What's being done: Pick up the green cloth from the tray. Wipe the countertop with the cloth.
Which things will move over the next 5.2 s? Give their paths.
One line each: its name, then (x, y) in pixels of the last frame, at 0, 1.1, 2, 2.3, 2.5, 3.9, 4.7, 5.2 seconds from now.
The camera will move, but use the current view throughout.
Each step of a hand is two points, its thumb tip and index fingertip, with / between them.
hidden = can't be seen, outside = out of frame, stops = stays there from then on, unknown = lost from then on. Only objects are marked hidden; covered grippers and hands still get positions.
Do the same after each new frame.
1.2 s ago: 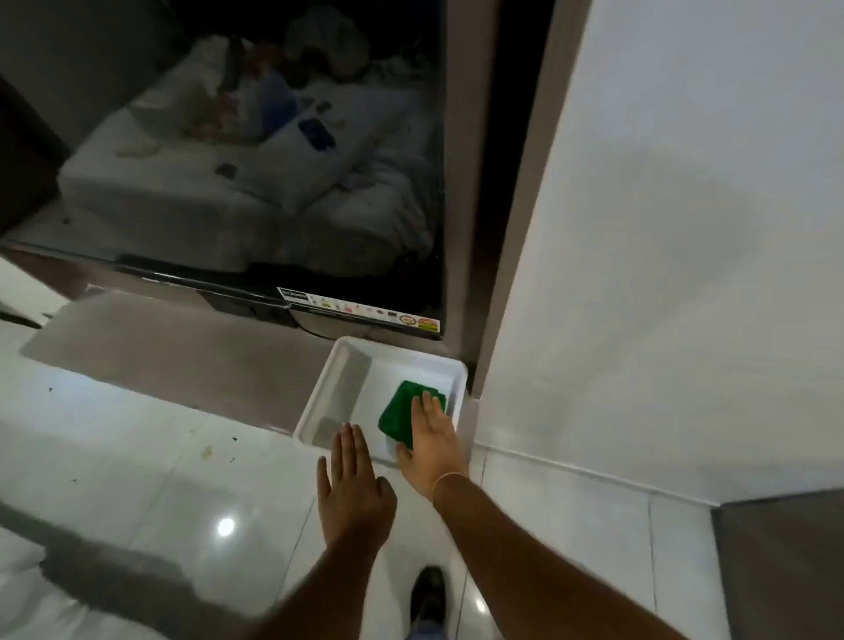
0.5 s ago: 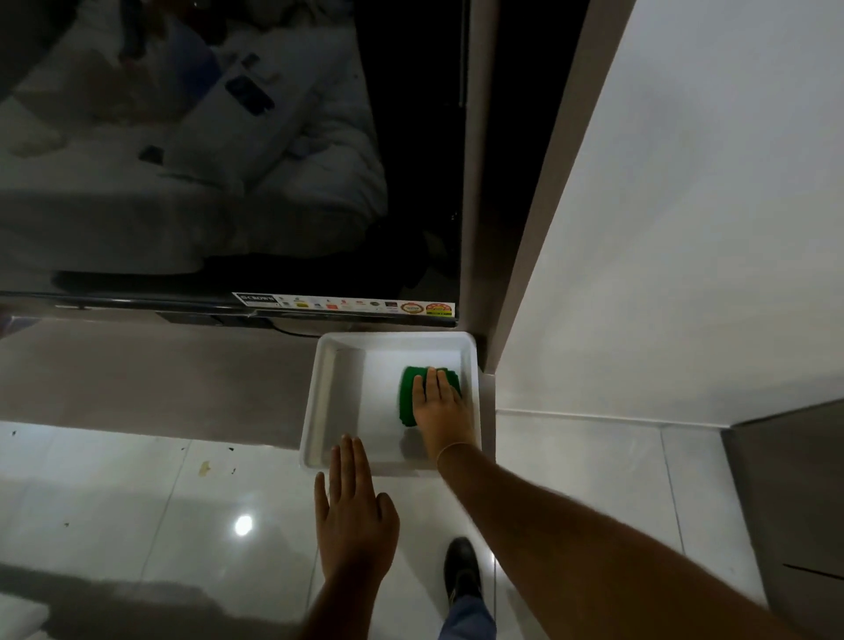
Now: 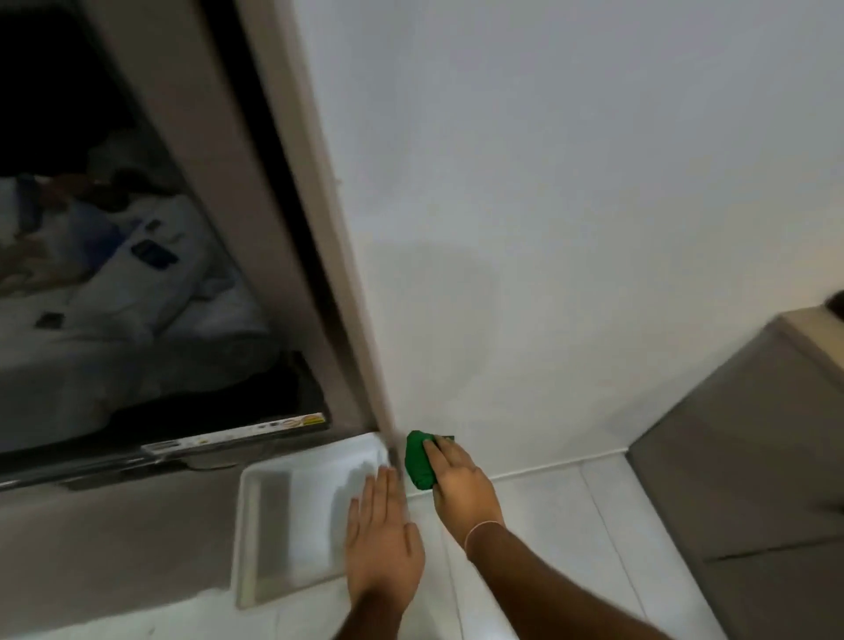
green cloth: (426, 459) outside outside outside outside outside outside outside
left hand: (413, 498)/(390, 448) outside outside outside outside outside outside outside
right hand: (442, 478)/(430, 438) outside outside outside outside outside outside outside

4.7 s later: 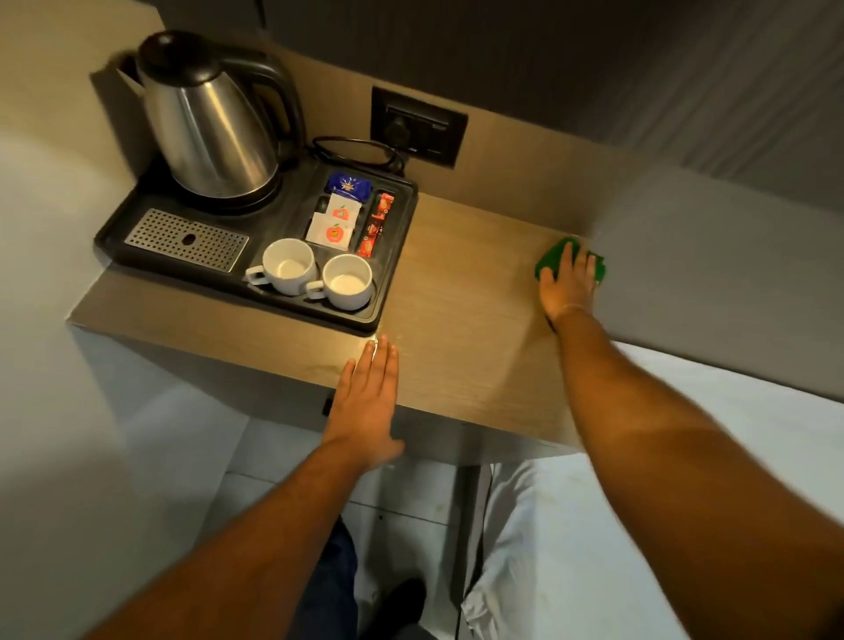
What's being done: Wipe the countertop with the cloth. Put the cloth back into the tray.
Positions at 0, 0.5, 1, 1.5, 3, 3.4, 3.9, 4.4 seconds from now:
green cloth: (570, 265) (495, 356) (445, 252) (556, 292) (359, 393) outside outside outside
left hand: (404, 442)/(386, 342) (421, 439)/(378, 340) (422, 444)/(381, 339) (416, 446)/(383, 341) (314, 471)/(272, 407) outside unknown
right hand: (548, 271)/(573, 247) (475, 374)/(485, 331) (426, 270)/(429, 232) (538, 304)/(551, 273) (376, 431)/(351, 378) outside outside outside

